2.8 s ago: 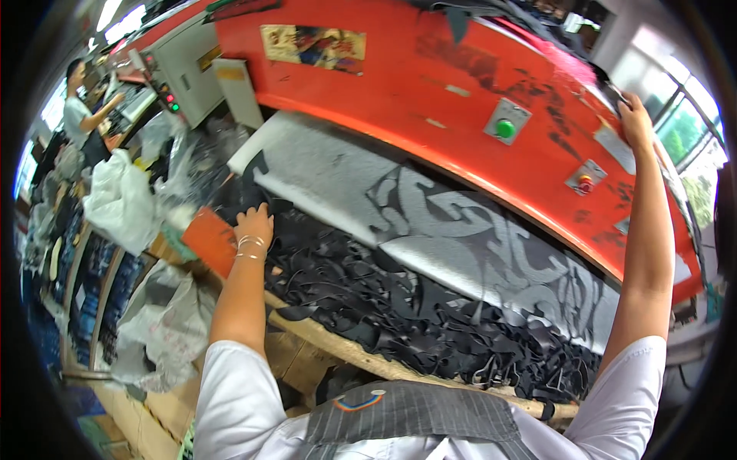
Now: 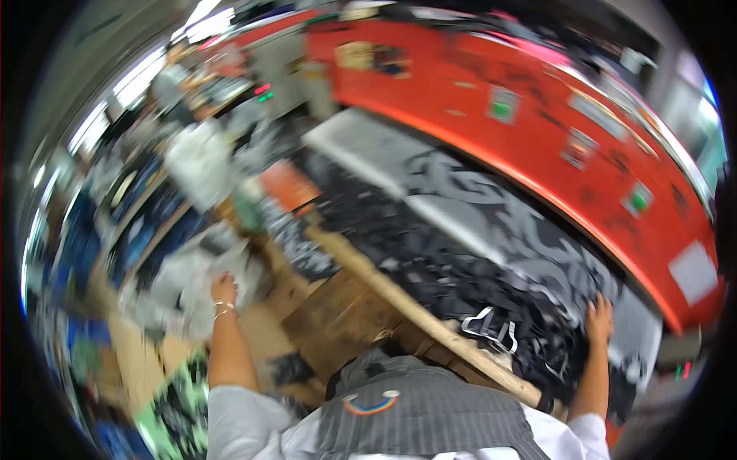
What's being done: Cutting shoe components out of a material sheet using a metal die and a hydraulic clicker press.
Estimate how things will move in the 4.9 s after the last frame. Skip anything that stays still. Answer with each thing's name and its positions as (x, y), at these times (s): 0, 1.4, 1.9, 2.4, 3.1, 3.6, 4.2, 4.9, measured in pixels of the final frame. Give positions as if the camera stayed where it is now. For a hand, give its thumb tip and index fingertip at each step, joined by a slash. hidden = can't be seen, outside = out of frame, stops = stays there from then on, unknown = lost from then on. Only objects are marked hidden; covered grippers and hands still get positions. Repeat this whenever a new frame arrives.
curved metal cutting die: hidden (589, 362) (589, 362) (589, 362) (574, 371) (580, 383) (580, 384) (549, 289)
black leather sheet: (512, 219) (526, 241) (524, 242) (517, 241) (517, 241) (510, 249) (522, 248) (511, 226)
left hand: (230, 272)/(232, 272) (371, 183)/(363, 182) (472, 237)/(467, 221) (408, 260)/(407, 246) (460, 211)/(464, 201) (470, 156)/(458, 156) (439, 182)/(449, 168) (427, 186)/(431, 176)
right hand: (591, 307)/(600, 296) (612, 356)/(614, 339) (524, 309)/(541, 286) (550, 366)/(573, 346) (542, 397)/(564, 388) (546, 406)/(566, 403) (559, 404)/(567, 400) (564, 321)/(562, 310)

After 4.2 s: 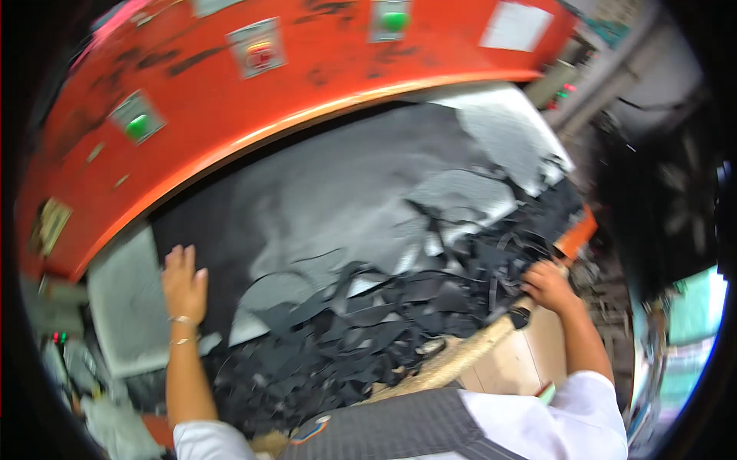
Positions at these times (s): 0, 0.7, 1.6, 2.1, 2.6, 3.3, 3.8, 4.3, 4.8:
curved metal cutting die: (524, 264) (437, 321) (327, 306) (201, 268) (186, 260) (200, 267) (198, 267) (203, 265) (205, 266)
left hand: (199, 275)/(187, 249) (200, 305)/(189, 286) (194, 316)/(186, 300) (192, 316)/(182, 304) (190, 317)/(179, 307) (184, 295)/(170, 269) (178, 304)/(165, 277) (182, 302)/(167, 274) (178, 305)/(160, 277)
right hand: (522, 291)/(525, 282) (490, 362)/(477, 352) (351, 383)/(341, 334) (243, 316)/(217, 270) (200, 314)/(199, 272) (235, 322)/(226, 286) (261, 333)/(243, 298) (247, 329)/(230, 294) (250, 330)/(232, 291)

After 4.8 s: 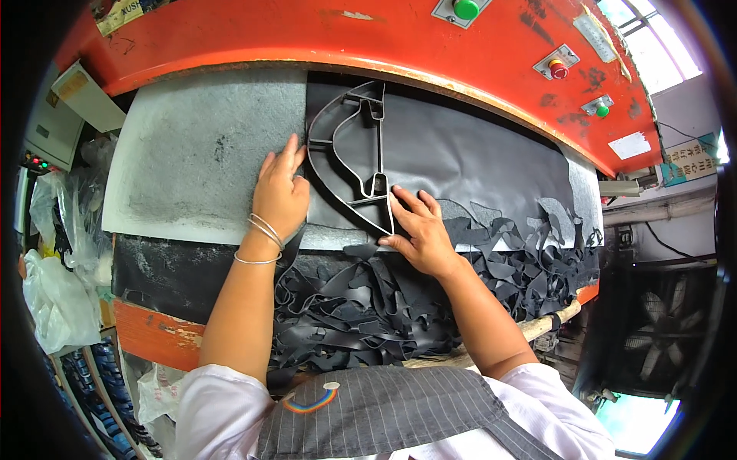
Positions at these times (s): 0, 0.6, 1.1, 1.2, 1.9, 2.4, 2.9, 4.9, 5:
curved metal cutting die: (352, 155) (344, 157) (332, 173) (332, 173) (332, 173) (332, 173) (320, 192) (402, 326) (401, 313)
sliding press table with cutting board: (386, 236) (386, 236) (386, 236) (386, 236) (424, 223) (415, 253) (415, 323) stops
left hand: (295, 178)/(294, 135) (289, 173)/(289, 137) (308, 204)/(305, 172) (428, 209)/(429, 186) (361, 335)/(344, 336) (358, 360)/(343, 361) (335, 335)/(324, 312) (320, 410)/(319, 405) (321, 411)/(309, 407)
right hand: (382, 244)/(388, 197) (379, 239)/(385, 194) (505, 244)/(541, 209) (632, 223)/(635, 205) (406, 350)/(409, 322) (391, 372)/(387, 354) (311, 302)/(340, 263) (454, 416)/(456, 400) (452, 408)/(456, 391)

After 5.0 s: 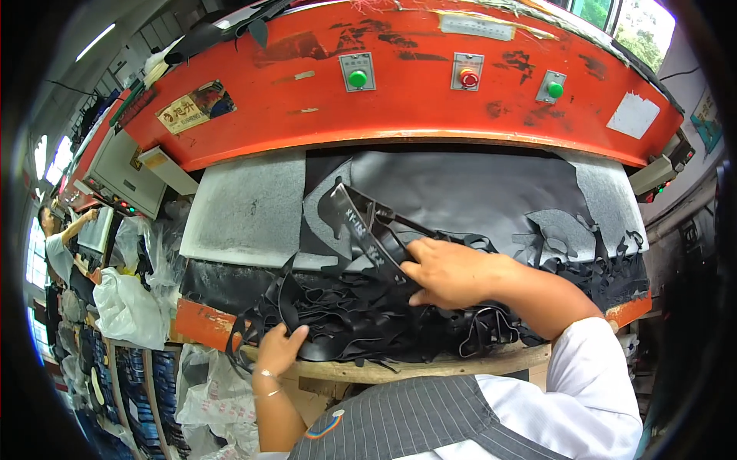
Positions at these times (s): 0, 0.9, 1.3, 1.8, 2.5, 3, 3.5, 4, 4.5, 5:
curved metal cutting die: (380, 236) (407, 194) (390, 208) (396, 211) (396, 214) (397, 215) (400, 211) (411, 216) (422, 209) (436, 213)
left hand: (296, 321)/(292, 327) (331, 211)/(315, 206) (332, 211)/(320, 195) (331, 208)/(320, 181) (329, 208)/(323, 188) (330, 209)/(324, 184) (336, 213)/(329, 190) (327, 213)/(329, 194) (359, 256)/(363, 245) (365, 262)/(371, 258)
right hand: (414, 308)/(415, 280) (406, 233)/(405, 218) (387, 244)/(387, 234) (415, 236)/(427, 200) (414, 240)/(428, 213) (413, 240)/(428, 209) (383, 200)/(381, 183) (388, 198)/(378, 198) (397, 220)/(389, 221) (434, 223)/(453, 204)

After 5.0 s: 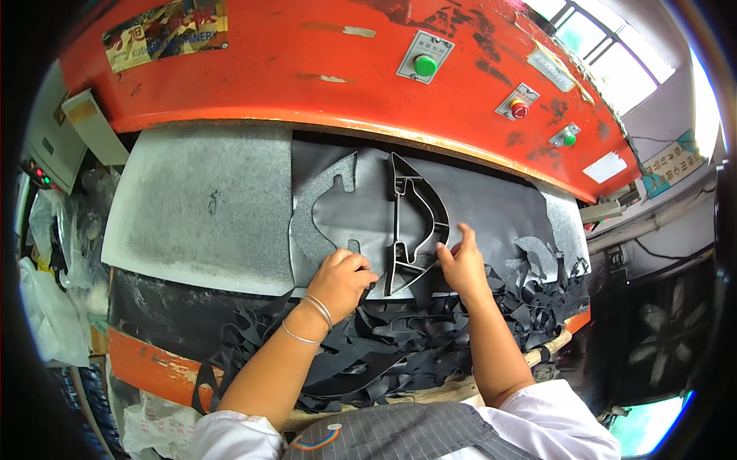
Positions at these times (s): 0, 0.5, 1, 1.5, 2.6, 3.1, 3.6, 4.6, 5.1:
curved metal cutting die: (413, 222) (381, 205) (359, 185) (354, 189) (354, 188) (358, 189) (359, 188) (358, 204) hidden
left hand: (365, 283)/(374, 279) (366, 294)/(373, 291) (364, 290)/(367, 283) (359, 303)/(349, 280) (362, 312)/(350, 286) (363, 311)/(354, 287) (367, 309)/(355, 285) (348, 277)/(338, 250) (486, 221)/(462, 231)
right hand: (438, 241)/(456, 223) (416, 220)/(413, 208) (388, 197)/(386, 185) (383, 203)/(383, 191) (378, 206)/(391, 191) (383, 208)/(393, 189) (384, 205)/(393, 189) (516, 179)/(516, 163) (619, 203)/(625, 206)

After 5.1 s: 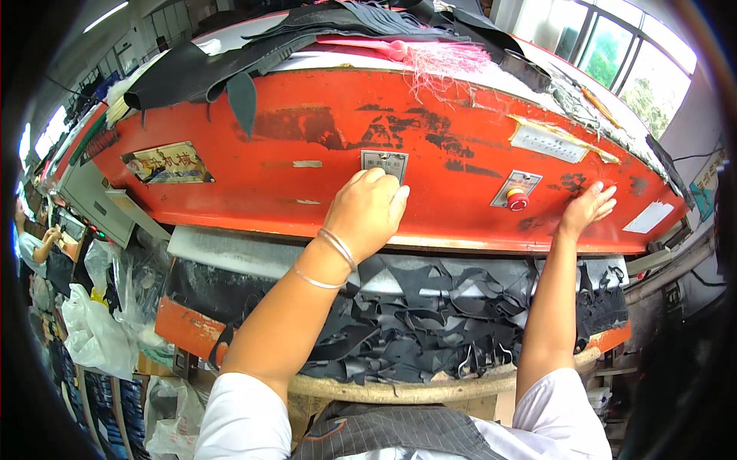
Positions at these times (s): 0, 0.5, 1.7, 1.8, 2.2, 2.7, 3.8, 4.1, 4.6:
curved metal cutting die: hidden hidden (363, 279) (364, 279) (368, 298) (497, 404) (465, 398) (422, 408) (437, 330)
sliding press table with cutting board: (403, 293) (392, 286) (390, 347) stops
curved black cut leather piece: hidden hidden hidden hidden hidden hidden (364, 438) (342, 457) (296, 439)
left hand: (402, 194)/(388, 204) (383, 390)/(377, 381) (335, 299)/(326, 274) (336, 300)/(327, 274) (333, 298)/(324, 272) outside/(489, 426) (371, 418)/(385, 429) (314, 413)/(328, 427) (274, 402)/(250, 377)
right hand: (598, 188)/(614, 191) (403, 400)/(402, 378) (375, 315)/(360, 316) (379, 312)/(365, 313) (392, 350)/(377, 346) (512, 448)/(515, 429) outside/(468, 421) outside/(445, 411) (469, 386)/(460, 374)

